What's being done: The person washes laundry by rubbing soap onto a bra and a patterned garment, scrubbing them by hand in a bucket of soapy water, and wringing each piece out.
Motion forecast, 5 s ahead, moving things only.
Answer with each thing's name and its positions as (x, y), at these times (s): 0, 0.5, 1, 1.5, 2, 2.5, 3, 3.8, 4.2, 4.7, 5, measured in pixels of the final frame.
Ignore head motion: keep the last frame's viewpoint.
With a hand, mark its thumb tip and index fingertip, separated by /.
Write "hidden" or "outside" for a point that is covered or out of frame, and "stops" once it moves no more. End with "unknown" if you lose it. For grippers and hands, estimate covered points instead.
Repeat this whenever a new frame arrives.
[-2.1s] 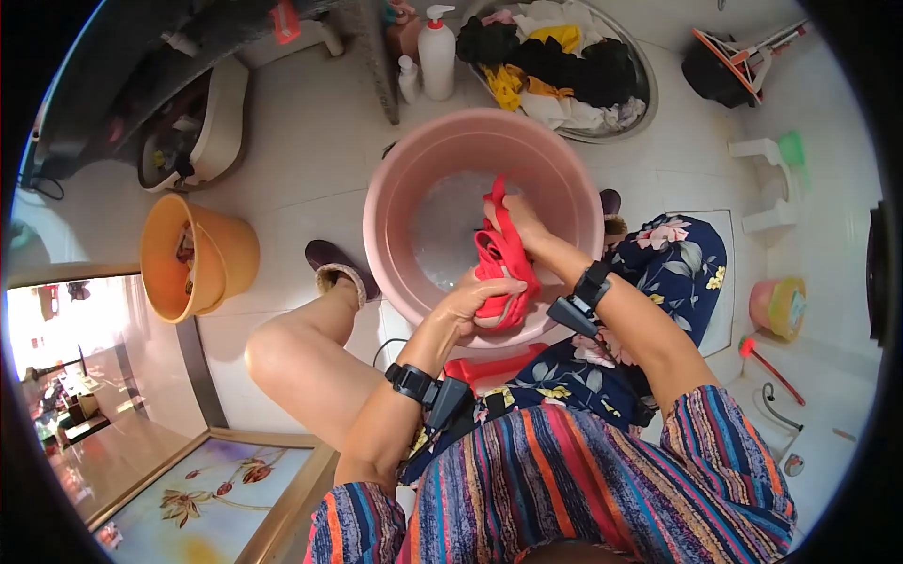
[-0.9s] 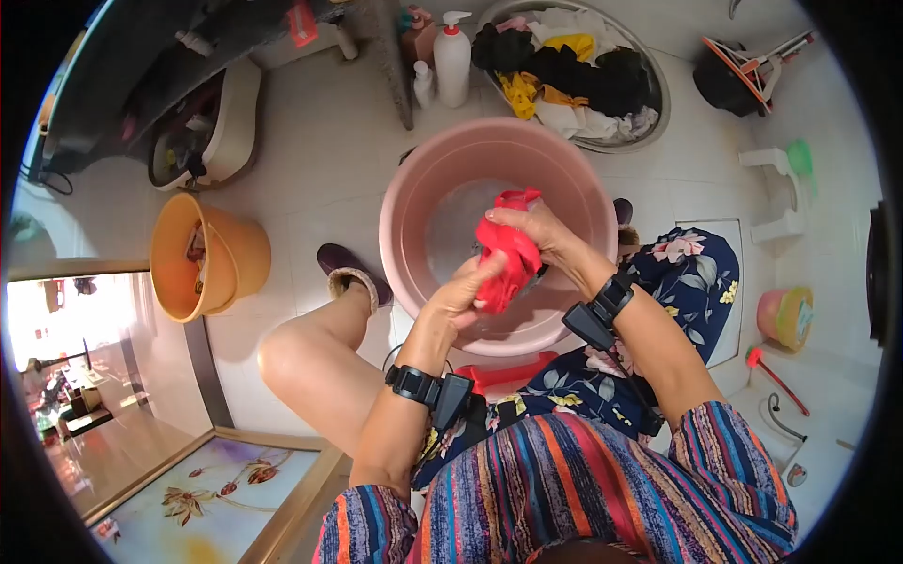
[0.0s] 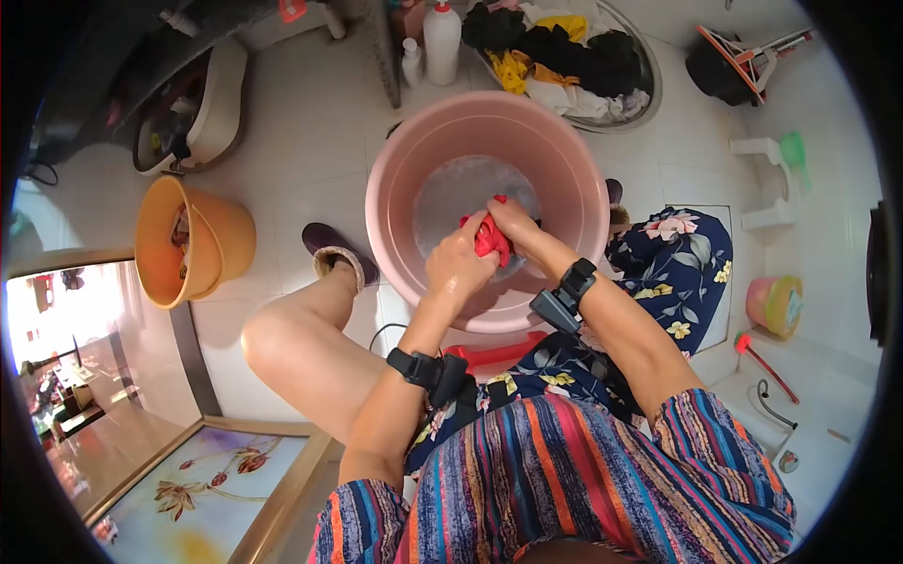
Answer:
red bra: (490, 237) (504, 234) (518, 210) (510, 165) (526, 187) (553, 3) outside stops
black patterned garment: hidden hidden hidden hidden hidden (507, 239) (507, 239) (501, 248) (517, 222) (470, 244) (470, 244)
left hand: (489, 254)/(481, 208) (489, 225)/(501, 225) (478, 196)/(514, 202) (513, 229)/(505, 227) (512, 227)/(500, 213) (476, 201)/(465, 190) (415, 184)/(416, 178) (443, 202)/(431, 204) (453, 200)/(463, 192) (470, 232)/(467, 227) (489, 238)/(483, 232)
right hand: (487, 202)/(482, 210) (546, 179)/(535, 174) (503, 167)/(494, 164) (464, 178)/(471, 176) (509, 182)/(501, 170) outside (478, 199)/(461, 168) (523, 243)/(507, 226) (569, 211)/(562, 213) (529, 228)/(520, 198) (535, 234)/(529, 216)

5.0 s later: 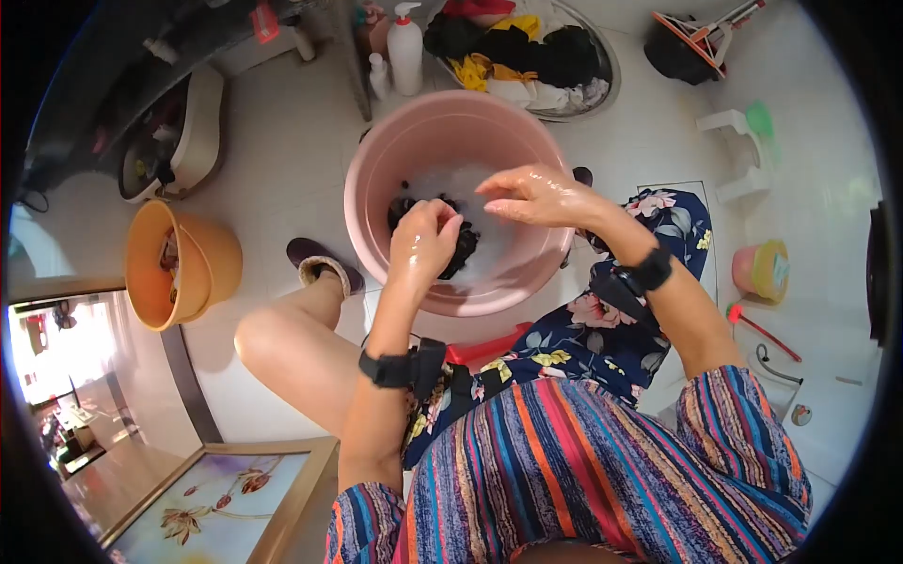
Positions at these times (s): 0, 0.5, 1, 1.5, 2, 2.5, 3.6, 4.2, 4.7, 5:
left hand: (459, 224)/(454, 220) (558, 330)/(535, 321) (605, 226)/(596, 240) (489, 304)/(489, 284) (417, 364)/(422, 317) (197, 376)/(226, 308) (171, 312)/(186, 254) (160, 304)/(172, 245) (175, 282)/(186, 220) (73, 200)/(98, 129)
right hand: (500, 210)/(494, 196) (706, 193)/(711, 177) (722, 268)/(710, 263) (656, 303)/(640, 303) (624, 333)/(607, 336) (760, 488)/(752, 517) (729, 498)/(705, 523) (741, 454)/(707, 482) (561, 290)/(536, 297) (494, 230)/(481, 243)

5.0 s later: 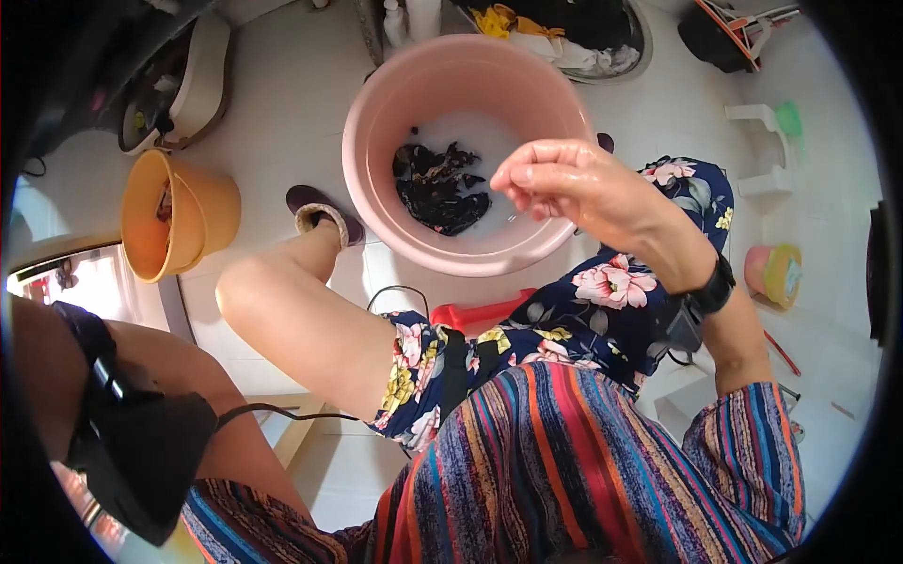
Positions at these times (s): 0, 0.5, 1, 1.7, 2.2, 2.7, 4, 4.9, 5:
black patterned garment: (440, 188) (440, 188) (440, 188) (449, 169) (459, 150) (493, 151) (519, 116) (460, 87) (454, 145)
right hand: (517, 174)/(500, 189) (441, 169)/(418, 149) (470, 185)/(459, 177) (426, 179)/(433, 207) (487, 127)/(485, 138) (502, 98)/(495, 95) (598, 50)/(588, 10) (557, 74)/(543, 39) (478, 133)/(466, 119)

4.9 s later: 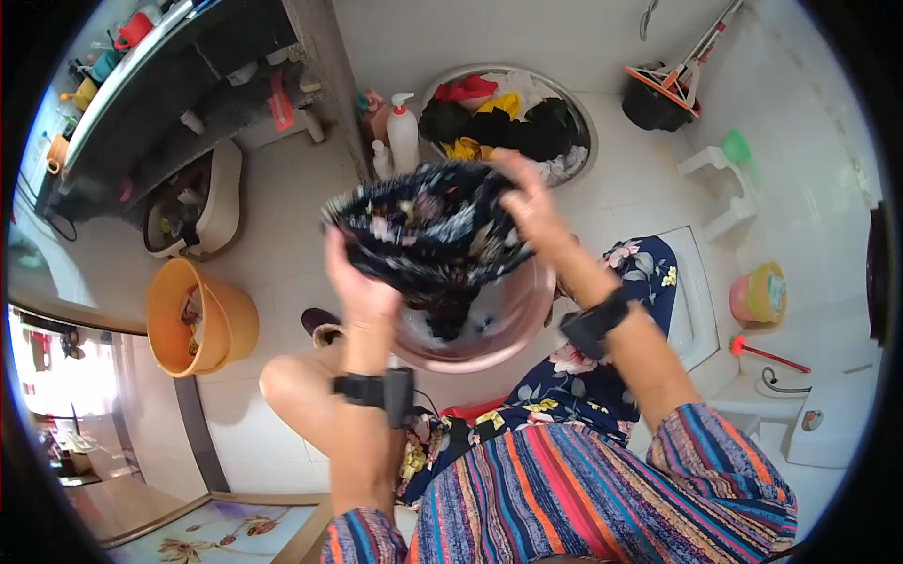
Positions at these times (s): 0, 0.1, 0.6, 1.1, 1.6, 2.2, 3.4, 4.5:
black patterned garment: (430, 237) (434, 276) (467, 294) (444, 291) (450, 300) (454, 309) (446, 326) (447, 323)
left hand: (347, 231)/(359, 220) (388, 260)/(415, 256) (429, 261)/(446, 262) (418, 283)/(454, 284) (440, 285)/(455, 280) (443, 277)/(432, 265) (424, 290)/(434, 295) (426, 291)/(452, 297)
right hand: (496, 214)/(483, 188) (450, 264)/(440, 254) (443, 250)/(454, 255) (431, 285)/(435, 285) (442, 273)/(450, 276) (465, 290)/(472, 275) (432, 315)/(436, 320) (427, 320)/(431, 313)

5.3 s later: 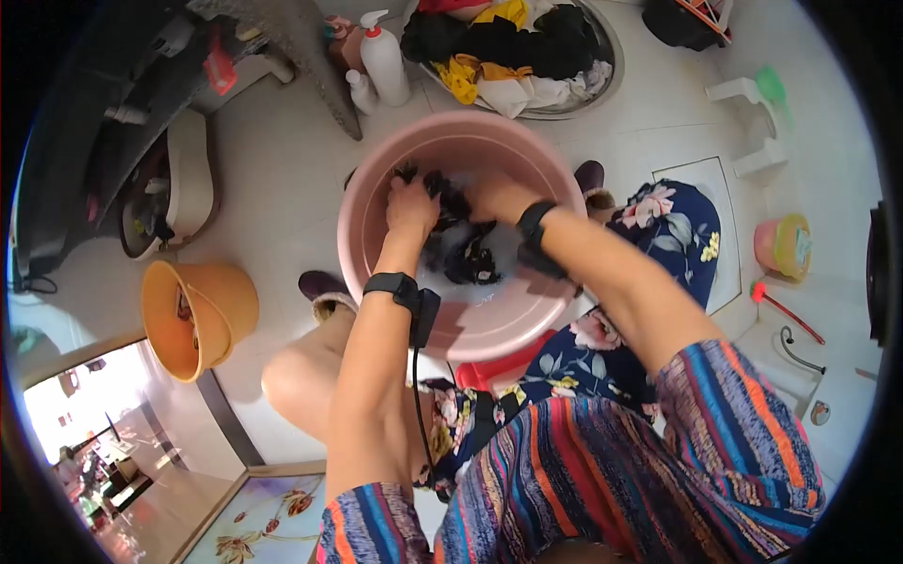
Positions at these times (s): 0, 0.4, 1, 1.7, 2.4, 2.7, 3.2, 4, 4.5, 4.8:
black patterned garment: (454, 226) (456, 253) (415, 187) (460, 250) (471, 250) (461, 247) (442, 256) (444, 286) (431, 232) (437, 225)
left hand: (436, 200)/(420, 178) (440, 246)/(434, 233) (392, 153)/(393, 153) (387, 199)/(376, 205) (437, 275)/(432, 260) (454, 261)/(445, 248) (420, 193)/(429, 190) (260, 235)/(251, 251) (388, 181)/(411, 195) (427, 249)/(449, 268)
right hand: (459, 213)/(472, 198) (486, 253)/(483, 247) (455, 230)/(456, 213) (439, 180)/(453, 177) (492, 222)/(483, 209) (458, 214)/(461, 211) (448, 252)/(435, 203) (530, 231)/(536, 225) (439, 214)/(424, 181) (456, 265)/(461, 246)

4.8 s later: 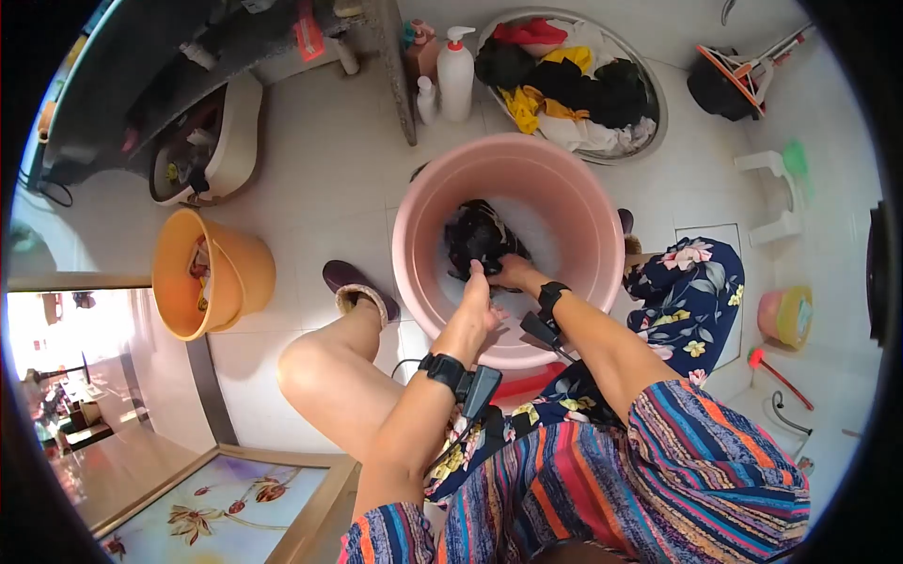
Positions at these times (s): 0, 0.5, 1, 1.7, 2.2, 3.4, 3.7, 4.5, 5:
black patterned garment: (483, 240) (475, 240) (492, 270) (481, 296) (508, 297) (516, 257) (506, 253) (500, 270) (511, 158)
left hand: (474, 259)/(487, 283) (454, 251)/(478, 246) (495, 259)/(489, 237) (443, 253)/(473, 265) (504, 272)/(500, 259) (491, 220)/(486, 209) (482, 225)/(485, 197) (466, 247)/(463, 241) (600, 79)/(580, 24)
right hand: (491, 282)/(498, 266) (447, 248)/(463, 248) (517, 248)/(509, 257) (466, 323)/(469, 306) (514, 259)/(507, 270) (518, 196)/(529, 192) (520, 245)/(508, 212) (520, 256)/(517, 247) (470, 266)/(502, 191)

